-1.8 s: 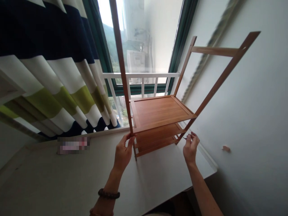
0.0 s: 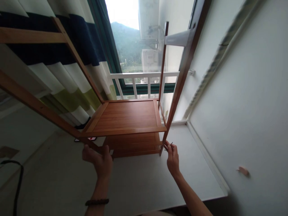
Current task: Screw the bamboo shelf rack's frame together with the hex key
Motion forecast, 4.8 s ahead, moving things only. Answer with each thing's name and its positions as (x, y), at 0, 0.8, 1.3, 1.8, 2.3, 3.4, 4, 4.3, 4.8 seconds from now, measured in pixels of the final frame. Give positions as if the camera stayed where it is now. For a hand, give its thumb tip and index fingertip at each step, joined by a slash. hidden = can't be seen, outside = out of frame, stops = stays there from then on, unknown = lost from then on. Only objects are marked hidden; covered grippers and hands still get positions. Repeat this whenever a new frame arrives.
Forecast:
bamboo shelf rack: (127, 118) (134, 116) (133, 117) (131, 116) (131, 117) hidden (130, 116) stops
small metal hex key: (171, 145) (182, 137) (177, 138) (174, 141) (175, 142) (172, 142) (170, 140) stops
right hand: (170, 147)/(167, 143) (182, 138)/(178, 138) (180, 140)/(177, 141) (178, 142)/(176, 145) (178, 142)/(176, 145) (176, 143)/(172, 142) (172, 141)/(169, 141) stops

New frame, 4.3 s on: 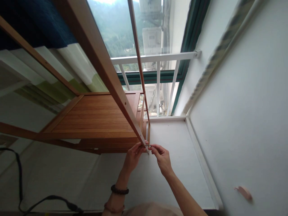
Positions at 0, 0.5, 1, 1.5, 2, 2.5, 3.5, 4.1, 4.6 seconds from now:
right hand: (153, 148)/(150, 146) (152, 148)/(149, 146) (151, 148)/(149, 147) (150, 149)/(148, 149) (150, 147)/(150, 148) (150, 146)/(152, 148) (150, 152)/(147, 149) (148, 140)/(148, 139) (152, 151)/(150, 157)

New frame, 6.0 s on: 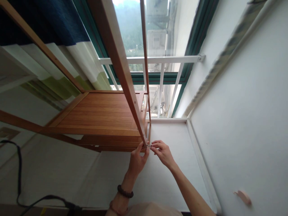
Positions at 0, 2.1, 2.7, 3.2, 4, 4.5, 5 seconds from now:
small metal hex key: (151, 146) (151, 148) (150, 147) (151, 142) (150, 148) (151, 145) (150, 153)
left hand: (149, 149)/(148, 140) (140, 139)/(147, 144) (140, 139)/(148, 145) (140, 139)/(147, 144) (141, 140)/(149, 144) (142, 139)/(149, 141) (140, 142)/(147, 146)
right hand: (152, 148)/(150, 148) (153, 142)/(150, 145) (151, 151)/(150, 157) (150, 139)/(152, 137) (150, 150)/(152, 160) (150, 139)/(151, 143) (150, 159)/(148, 165)

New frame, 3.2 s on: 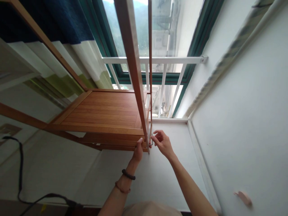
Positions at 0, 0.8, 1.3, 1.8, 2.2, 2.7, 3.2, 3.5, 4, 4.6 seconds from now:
small metal hex key: (153, 142) (152, 147) (152, 145) (152, 152) (152, 149) (152, 149) (152, 149) (152, 147) (152, 146) (153, 151)
right hand: (152, 139)/(153, 136) (152, 149)/(153, 159) (152, 138)/(152, 143) (152, 158)/(150, 164) (152, 143)/(153, 150) (153, 152)/(152, 153) (153, 147)/(155, 150) (151, 141)/(153, 144) (156, 150)/(150, 148) (158, 161)/(150, 156)

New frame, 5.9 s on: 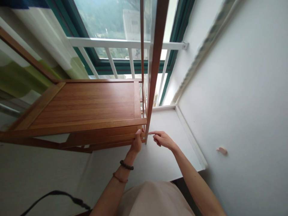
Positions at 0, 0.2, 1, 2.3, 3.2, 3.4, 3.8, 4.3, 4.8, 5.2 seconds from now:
right hand: (156, 138)/(148, 135) (157, 141)/(148, 138) (157, 139)/(150, 136) (153, 133)/(150, 128) (159, 145)/(150, 143) (158, 138)/(150, 129) (160, 146)/(150, 141) (158, 140)/(154, 127) (157, 143)/(149, 141) (157, 140)/(151, 131)

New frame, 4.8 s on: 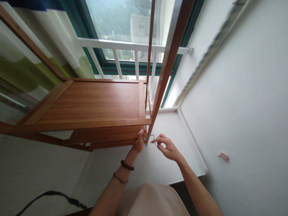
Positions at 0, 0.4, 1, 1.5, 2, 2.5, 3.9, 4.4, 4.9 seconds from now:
small metal hex key: (154, 138) (153, 132) (154, 138) (152, 136) (153, 137) (152, 135) (153, 132) stops
right hand: (159, 144)/(151, 142) (158, 141)/(152, 132) (158, 146)/(150, 143) (157, 145)/(150, 137) (156, 146)/(150, 140) (155, 146)/(150, 138) (157, 142)/(151, 129) (158, 143)/(151, 136) (159, 144)/(152, 135)

